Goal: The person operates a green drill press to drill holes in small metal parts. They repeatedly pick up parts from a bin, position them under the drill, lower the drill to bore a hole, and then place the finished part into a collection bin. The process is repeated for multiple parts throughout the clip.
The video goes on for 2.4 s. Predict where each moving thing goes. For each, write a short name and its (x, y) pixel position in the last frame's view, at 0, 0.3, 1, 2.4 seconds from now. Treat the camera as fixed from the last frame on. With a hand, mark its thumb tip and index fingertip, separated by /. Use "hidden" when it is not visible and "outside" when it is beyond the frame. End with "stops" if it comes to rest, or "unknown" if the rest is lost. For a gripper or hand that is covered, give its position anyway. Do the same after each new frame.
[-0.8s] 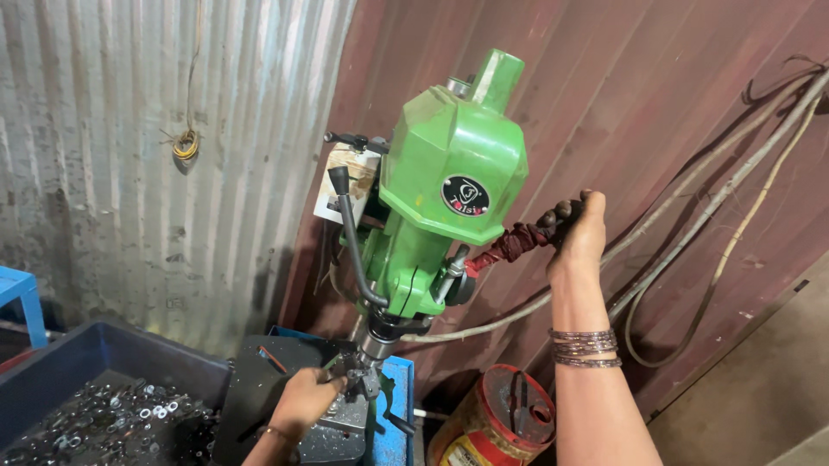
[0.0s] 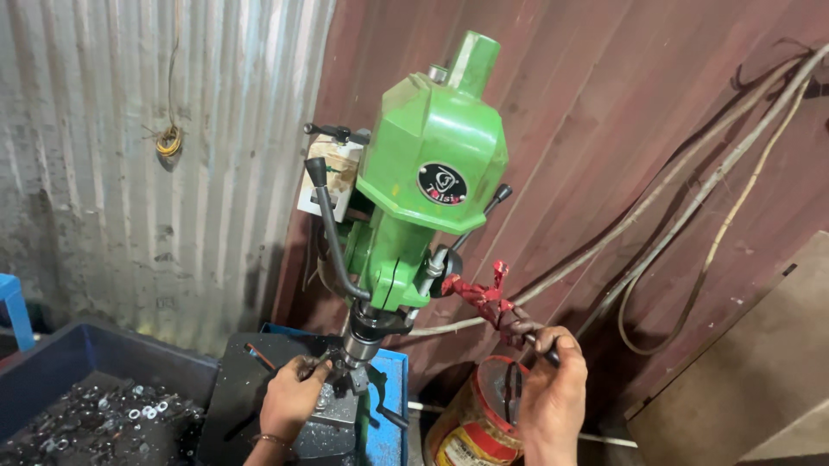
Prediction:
drill press feed lever wrapped in red cloth: (503, 315) (499, 315) (500, 319) (519, 235)
left hand: (327, 363)/(318, 368) (324, 364)/(314, 367) (324, 369)/(309, 371) (74, 451)/(85, 426)
right hand: (566, 344)/(545, 352) (561, 341)/(539, 348) (562, 349)/(537, 357) (595, 190)/(580, 191)

